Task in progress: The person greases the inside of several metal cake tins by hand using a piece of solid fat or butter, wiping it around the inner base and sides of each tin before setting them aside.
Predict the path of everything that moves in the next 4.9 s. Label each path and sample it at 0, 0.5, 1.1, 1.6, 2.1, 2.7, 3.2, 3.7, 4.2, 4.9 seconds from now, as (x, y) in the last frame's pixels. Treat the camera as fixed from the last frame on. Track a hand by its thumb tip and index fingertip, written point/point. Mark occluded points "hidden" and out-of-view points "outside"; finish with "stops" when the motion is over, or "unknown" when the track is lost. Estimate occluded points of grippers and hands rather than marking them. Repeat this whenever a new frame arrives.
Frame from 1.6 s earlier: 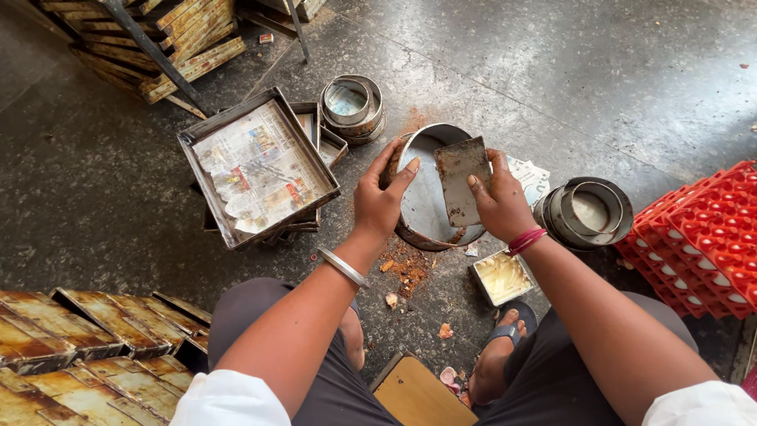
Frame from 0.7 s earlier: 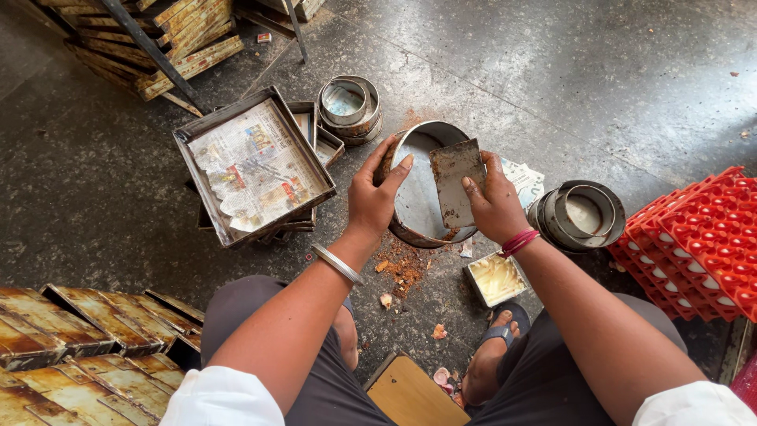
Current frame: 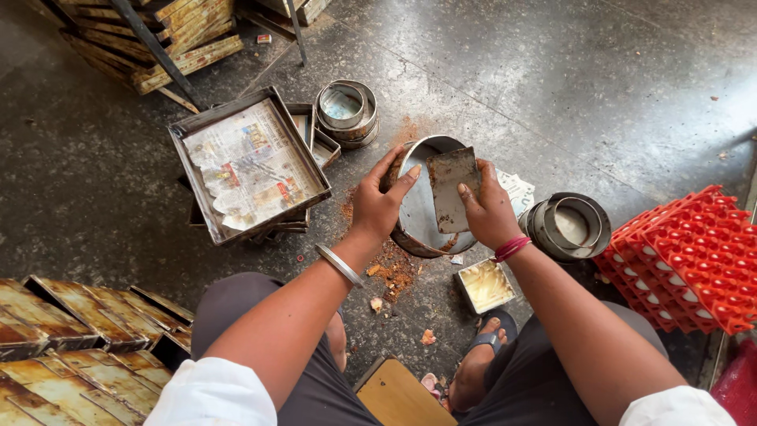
large round metal cake tin: (434, 196) (438, 203) (436, 201) (433, 197) (436, 195) (433, 207) (442, 208) (425, 182) (443, 178) (422, 192)
flat metal scraper: (454, 191) (462, 187) (464, 185) (460, 187) (456, 191) (411, 237) (401, 243) (408, 217) (444, 175) (399, 241)
left hand: (415, 171)/(402, 149) (417, 178)/(404, 156) (414, 177)/(401, 154) (413, 173)/(399, 150) (413, 172)/(398, 148) (414, 170)/(414, 147) (427, 193)/(433, 149) (411, 172)/(409, 130) (422, 165)/(416, 125) (412, 170)/(411, 135)
right hand: (461, 186)/(471, 163) (464, 184)/(476, 161) (465, 184)/(475, 163) (463, 185)/(474, 164) (461, 188)/(471, 165) (429, 235)/(417, 216) (423, 224)/(407, 217) (424, 203)/(426, 200) (440, 164)/(438, 153) (408, 228)/(400, 224)

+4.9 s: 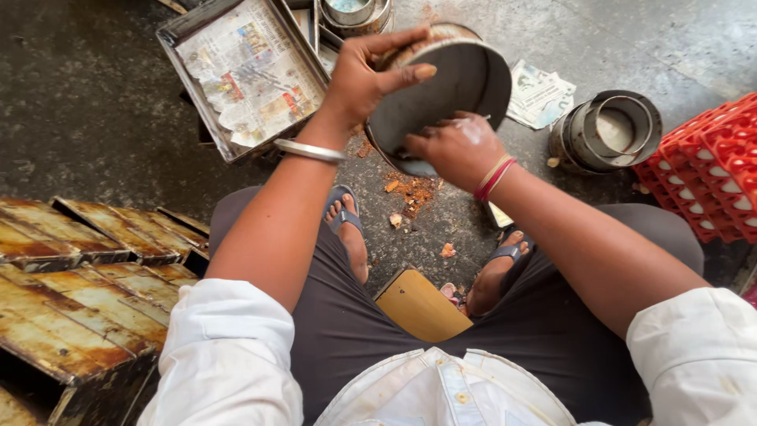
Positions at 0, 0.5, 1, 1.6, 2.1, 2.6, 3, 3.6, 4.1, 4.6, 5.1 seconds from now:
large round metal cake tin: (438, 101) (435, 97) (425, 25) (407, 32) (374, 59) (425, 72) (469, 84) (461, 73) (487, 56) (460, 71) (465, 66)
flat metal scraper: (412, 150) (433, 103) (470, 63) (555, 37) (443, 173) (414, 227) stops
small lump of butter: hidden hidden hidden hidden hidden hidden hidden hidden (524, 39) (436, 108) (444, 110)
left hand: (424, 73)/(422, 30) (430, 76)/(425, 30) (373, 46)/outside (356, 39)/(396, 9) (328, 50)/(312, 31) unknown
right hand: (423, 147)/(413, 144) (446, 120)/(433, 111) (501, 60)/(507, 58) (580, 7)/(575, 13) (464, 174)/(459, 165) (470, 205)/(459, 188) (499, 165)/(496, 157) (495, 163)/(490, 164) (572, 39)/(548, 40) (475, 132)/(436, 101) (452, 123)/(438, 105)

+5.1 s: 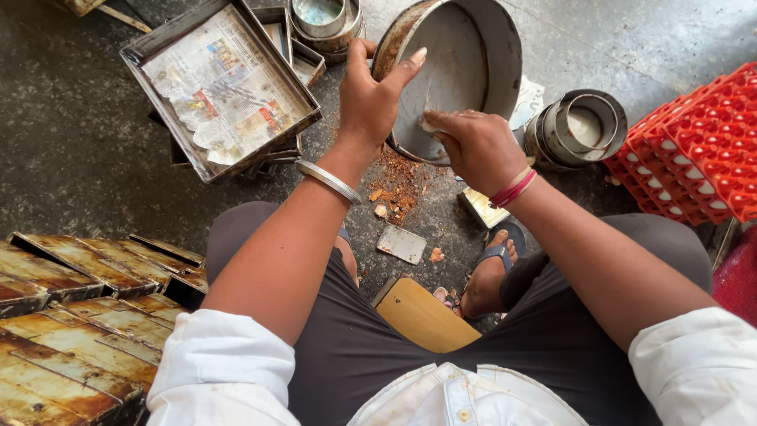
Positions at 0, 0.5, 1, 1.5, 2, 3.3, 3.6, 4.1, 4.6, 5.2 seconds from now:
large round metal cake tin: (448, 78) (461, 95) (451, 85) (446, 79) (447, 88) (471, 80) (448, 84) (445, 73) (409, 80) (438, 74)
left hand: (417, 56)/(388, 58) (436, 72)/(407, 69) (416, 56)/(396, 58) (418, 51)/(391, 57) (418, 62)/(390, 63) (453, 88)/(432, 33) (439, 87)/(421, 30) (438, 82)/(417, 26) (389, 38)/(366, 11) (403, 66)/(387, 26)
right hand: (437, 137)/(422, 118) (472, 99)/(458, 65) (449, 124)/(436, 120) (456, 135)/(423, 121) (449, 141)/(412, 132) (403, 177)/(400, 148) (436, 154)/(449, 138) (438, 149)/(432, 118) (430, 172)/(400, 153) (423, 158)/(404, 133)

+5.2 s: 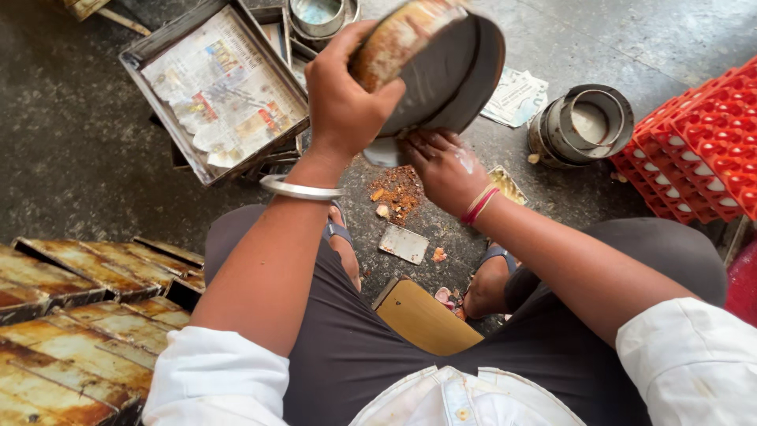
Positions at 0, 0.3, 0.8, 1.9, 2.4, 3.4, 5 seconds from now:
large round metal cake tin: (428, 78) (435, 80) (435, 89) (408, 99) (442, 59) (428, 55) (406, 86)
left hand: (392, 71)/(375, 32) (415, 82)/(398, 34) (417, 91)/(401, 41) (396, 71)/(375, 32) (393, 63)/(377, 20) (398, 67)/(373, 19) (350, 38)/(342, 46)
right hand: (418, 162)/(398, 137) (402, 182)/(394, 151) (421, 169)/(411, 156) (408, 182)/(387, 164) (408, 155)/(398, 138) (397, 177)/(399, 122) (495, 123)/(498, 120)

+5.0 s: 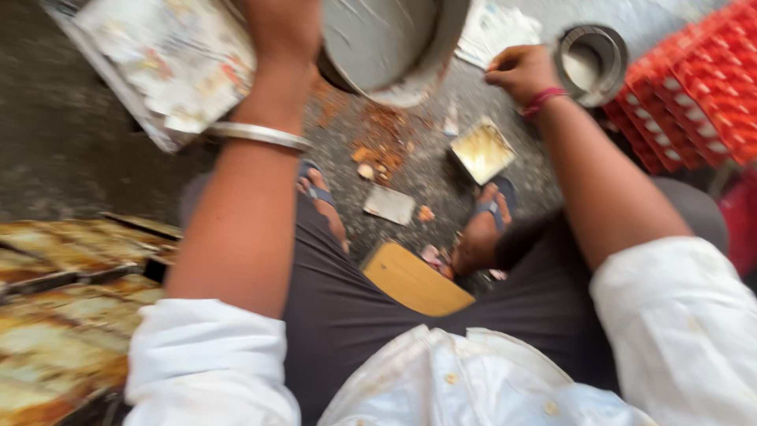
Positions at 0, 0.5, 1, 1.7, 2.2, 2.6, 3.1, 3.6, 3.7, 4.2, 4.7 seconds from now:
large round metal cake tin: (388, 33) hidden hidden (422, 2) outside outside outside stops
right hand: (484, 79)/(487, 76) (474, 136)/(477, 137) (466, 132)/(474, 130) (453, 130)/(447, 113) (448, 96)/(468, 59) (472, 72)/(477, 61) (476, 71)/(481, 67) (479, 68)/(481, 63) (476, 75)/(481, 61) (485, 73)/(485, 70) (486, 69)/(488, 66)

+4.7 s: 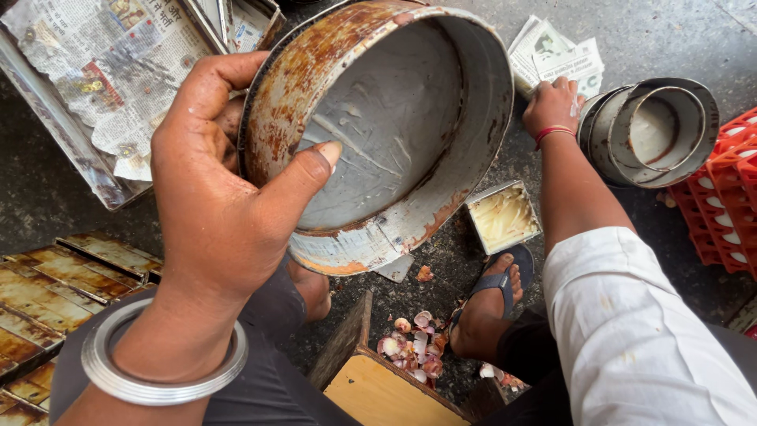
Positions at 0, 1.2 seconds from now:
large round metal cake tin: (376, 135) (450, 108)
left hand: (324, 145)/(281, 66) (353, 71)/(350, 56)
right hand: (536, 100)/(539, 95) (610, 83)/(593, 69)

